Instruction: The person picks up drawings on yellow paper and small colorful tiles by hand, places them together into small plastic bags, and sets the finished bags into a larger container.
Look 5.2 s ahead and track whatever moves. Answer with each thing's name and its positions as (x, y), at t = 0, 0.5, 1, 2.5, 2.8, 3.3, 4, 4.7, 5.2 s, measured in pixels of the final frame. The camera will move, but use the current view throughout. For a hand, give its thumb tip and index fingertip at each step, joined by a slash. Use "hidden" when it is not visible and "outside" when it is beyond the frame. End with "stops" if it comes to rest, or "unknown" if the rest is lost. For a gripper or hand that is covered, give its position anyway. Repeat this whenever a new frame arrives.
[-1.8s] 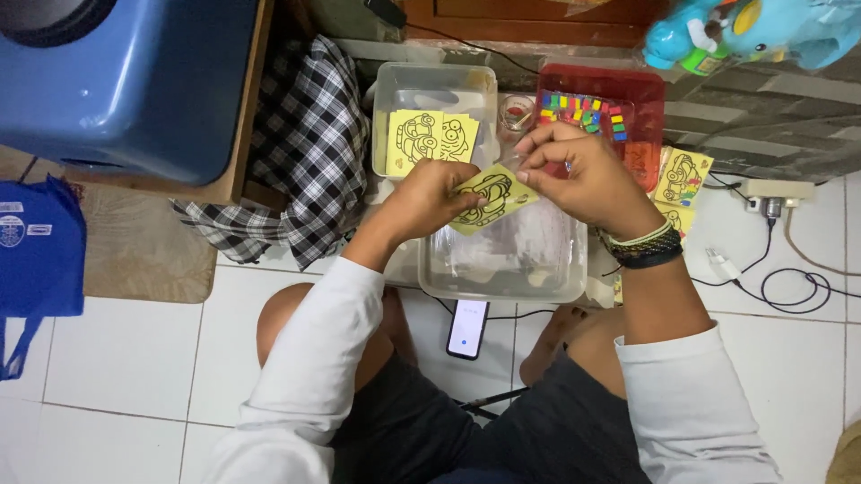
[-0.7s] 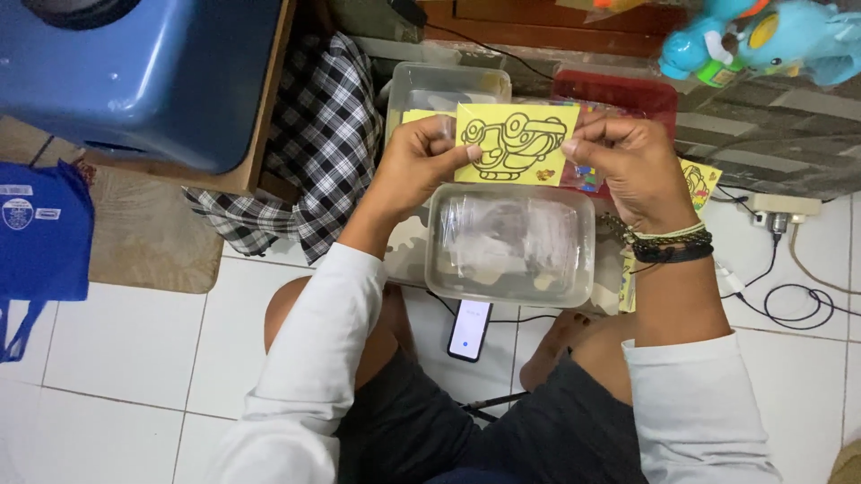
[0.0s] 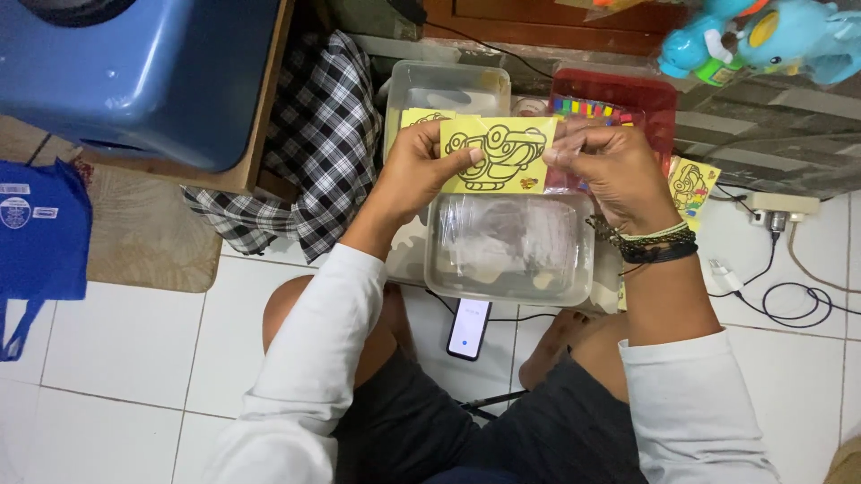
yellow paper with helicopter drawing: (498, 156) (488, 143) (480, 126) (462, 105) (471, 113) (480, 127) (492, 130) (494, 113) (490, 120)
small clear plastic bag: (526, 155) (515, 139) (512, 121) (492, 92) (503, 100) (511, 118) (522, 121) (518, 97) (516, 115)
strip of small colorful tiles: hidden hidden hidden (654, 83) (629, 96) (592, 109) (550, 136) (533, 118) (518, 126)
left hand: (479, 157)/(476, 143) (473, 143)/(467, 135) (458, 131)/(458, 114) (440, 110)/(440, 94) (450, 117)/(450, 101) (460, 126)/(458, 110) (472, 131)/(471, 115) (472, 118)/(469, 116) (469, 117)/(468, 116)
right hand: (546, 162)/(549, 151) (541, 156)/(548, 155) (551, 152)/(554, 152) (673, 95)/(678, 62) (642, 108)/(668, 84) (602, 113)/(633, 91) (558, 128)/(579, 115) (547, 103)/(549, 100) (529, 147)/(532, 127)

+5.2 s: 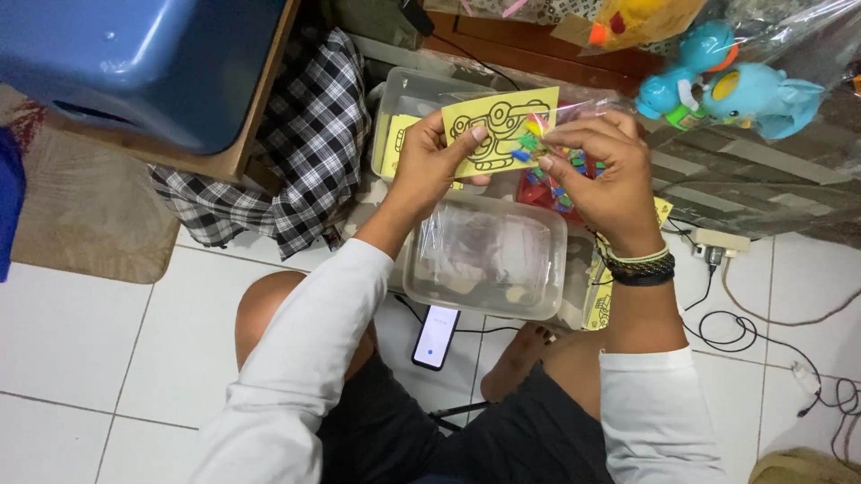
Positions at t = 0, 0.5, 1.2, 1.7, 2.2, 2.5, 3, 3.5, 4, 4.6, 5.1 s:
yellow paper with helicopter drawing: (500, 132) (498, 124) (493, 175) (475, 162) (442, 133) (446, 132) (444, 134) (444, 135) (446, 133) (450, 141) (481, 175)
small clear plastic bag: (527, 129) (527, 119) (511, 156) (493, 146) (456, 108) (460, 110) (459, 111) (459, 111) (461, 110) (464, 116) (497, 160)
strip of small colorful tiles: (530, 140) (510, 138) (494, 199) (468, 184) (436, 158) (438, 155) (438, 155) (436, 158) (437, 157) (443, 165) (475, 195)
thin wooden stick: hidden hidden hidden hidden hidden hidden hidden hidden (517, 128) (590, 88) (535, 134)
left hand: (482, 126)/(478, 125) (467, 112)/(476, 122) (487, 183)/(485, 119) (462, 161)/(443, 160) (424, 132)/(430, 113) (425, 131)/(429, 116) (425, 131)/(429, 122) (427, 131)/(426, 126) (424, 132)/(430, 118) (435, 138)/(441, 124) (467, 176)/(457, 175)
right hand: (538, 160)/(544, 142) (552, 140)/(554, 130) (542, 172)/(535, 167) (533, 150)/(532, 146) (522, 143)/(513, 131) (513, 155)/(509, 144) (516, 154)/(509, 139) (523, 136)/(521, 120) (522, 132)/(522, 122) (623, 83)/(653, 79) (554, 117)/(571, 110)

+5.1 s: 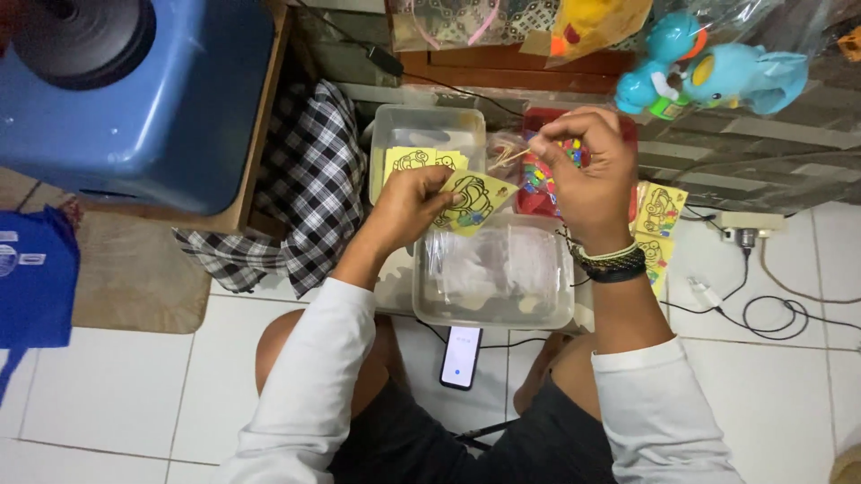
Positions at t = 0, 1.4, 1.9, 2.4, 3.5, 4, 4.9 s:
yellow paper with helicopter drawing: (471, 200) (478, 184) (481, 184) (477, 185) (484, 180) (499, 180) (499, 193)
small clear plastic bag: (484, 184) (485, 166) (483, 167) (479, 164) (488, 174) (501, 180) (504, 179)
strip of small colorful tiles: (468, 219) (480, 208) (488, 207) (486, 200) (492, 193) (504, 188) (501, 211)
left hand: (458, 203)/(448, 203) (459, 182)/(462, 176) (472, 182)/(473, 167) (454, 156)/(454, 155) (479, 156)/(480, 157) (471, 160)/(477, 160) (488, 175)/(499, 159)
right hand: (527, 140)/(542, 132) (531, 137)/(542, 111) (512, 145)/(516, 142) (505, 151)/(511, 152) (521, 163)/(522, 161) (552, 163)/(542, 172) (548, 152)/(564, 134)

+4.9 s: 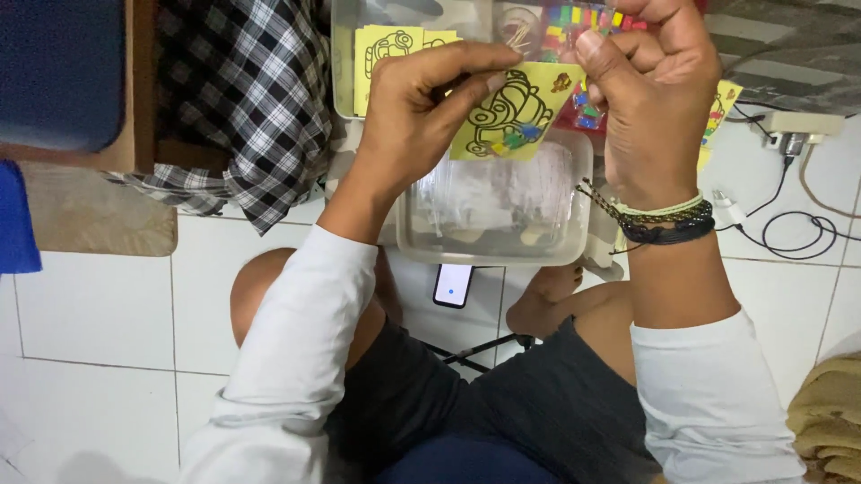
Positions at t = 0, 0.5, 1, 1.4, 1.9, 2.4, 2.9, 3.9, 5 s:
yellow paper with helicopter drawing: (511, 110) (504, 95) (507, 101) (503, 99) (498, 109) (498, 116) (506, 127) (539, 99) (515, 70)
small clear plastic bag: (518, 89) (510, 79) (511, 84) (506, 84) (501, 102) (498, 113) (506, 126) (536, 94) (515, 65)
strip of small colorful tiles: (513, 138) (506, 122) (511, 129) (506, 121) (504, 135) (505, 137) (513, 159) (516, 138) (475, 91)
left hand: (495, 84)/(513, 57) (485, 68)/(502, 34) (486, 72)/(498, 41) (488, 73)/(495, 48) (482, 77)/(487, 61) (480, 88)/(474, 81) (480, 83)/(478, 82) (499, 126)/(499, 111) (464, 85)/(468, 6)
right hand: (588, 42)/(618, 8) (561, 74)/(569, 28) (556, 77)/(560, 36) (555, 77)/(564, 51) (553, 87)/(557, 68) (548, 99)/(555, 87) (558, 88)/(563, 82) (581, 66)/(594, 59) (564, 70)/(583, 70)

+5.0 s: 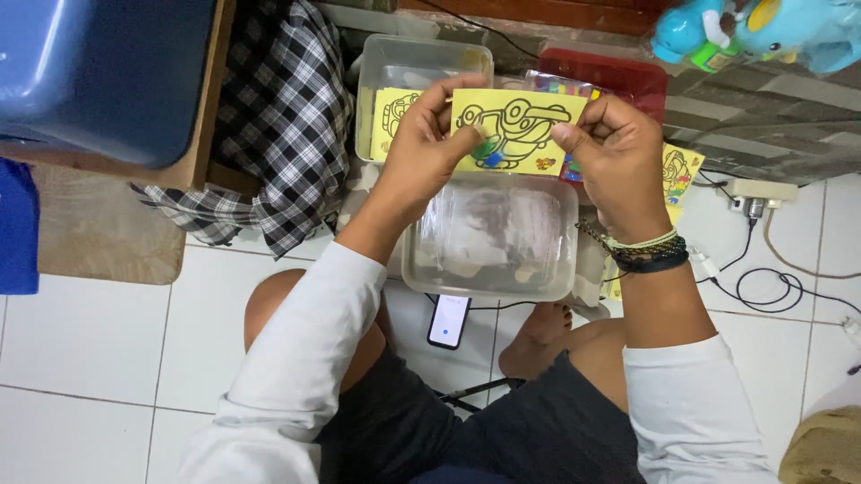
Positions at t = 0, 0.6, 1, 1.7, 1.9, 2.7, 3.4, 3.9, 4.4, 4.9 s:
yellow paper with helicopter drawing: (517, 132) (506, 149) (518, 125) (625, 146) (655, 161) (664, 242) (644, 229) stops
small clear plastic bag: (517, 128) (506, 144) (517, 119) (619, 146) (649, 161) (662, 243) (640, 230) stops
strip of small colorful tiles: (483, 147) (479, 174) (495, 147) (620, 164) (660, 178) (662, 257) (646, 241) stops
small clear plastic bag: hidden hidden hidden hidden hidden hidden hidden (483, 220) (495, 220) (505, 212)
left hand: (477, 141)/(483, 82) (506, 152)/(521, 86) (512, 118)/(518, 101) (603, 139)/(603, 125) (625, 156)/(627, 142) (432, 142)/(432, 129) (434, 179)/(437, 153) (454, 233)/(464, 193) (450, 231)/(454, 221) (469, 219)/(469, 212)
right hand: (557, 134)/(573, 135) (549, 141)/(560, 140) (570, 137)/(577, 128) (676, 140)/(682, 132) unknown

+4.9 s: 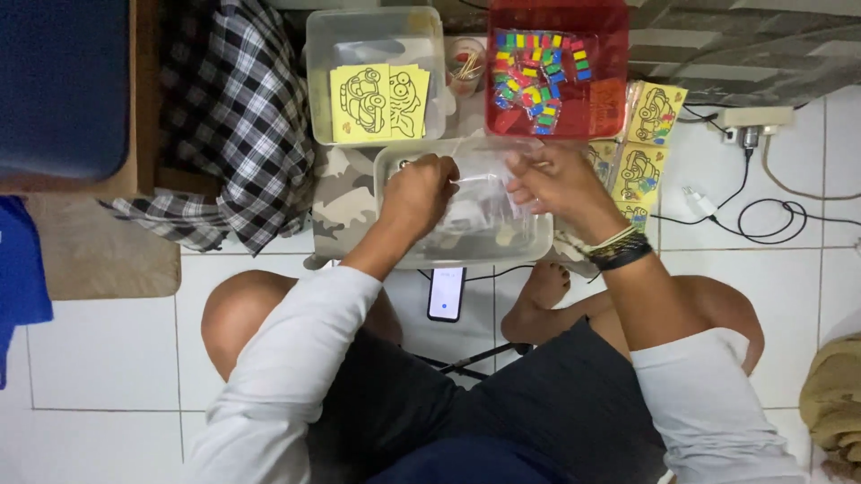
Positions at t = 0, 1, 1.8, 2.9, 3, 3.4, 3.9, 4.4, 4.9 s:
small clear plastic bag: (487, 177) (487, 182) (482, 180) (345, 65) (314, 57) (278, 43) (294, 38) (458, 108) (490, 156)
yellow paper with car drawing: (362, 102) (362, 102) (362, 102) (362, 102) (362, 102) (393, 85) (398, 73) (588, 50) (553, 65)
left hand: (449, 189)/(450, 182) (464, 180)/(465, 167) (466, 182)/(469, 169) (319, 92)/(316, 74) (292, 90)/(288, 73) (253, 92)/(243, 68) (289, 87)/(283, 70) (443, 144)/(447, 135) (481, 163)/(484, 144)
right hand: (511, 154)/(518, 165) (501, 169)/(506, 152) (492, 191)/(491, 153) (452, 118)/(448, 100) (415, 111)/(417, 99) (370, 65)/(390, 61) (442, 67)/(443, 34) (642, 66)/(652, 53) (599, 58)/(599, 57)

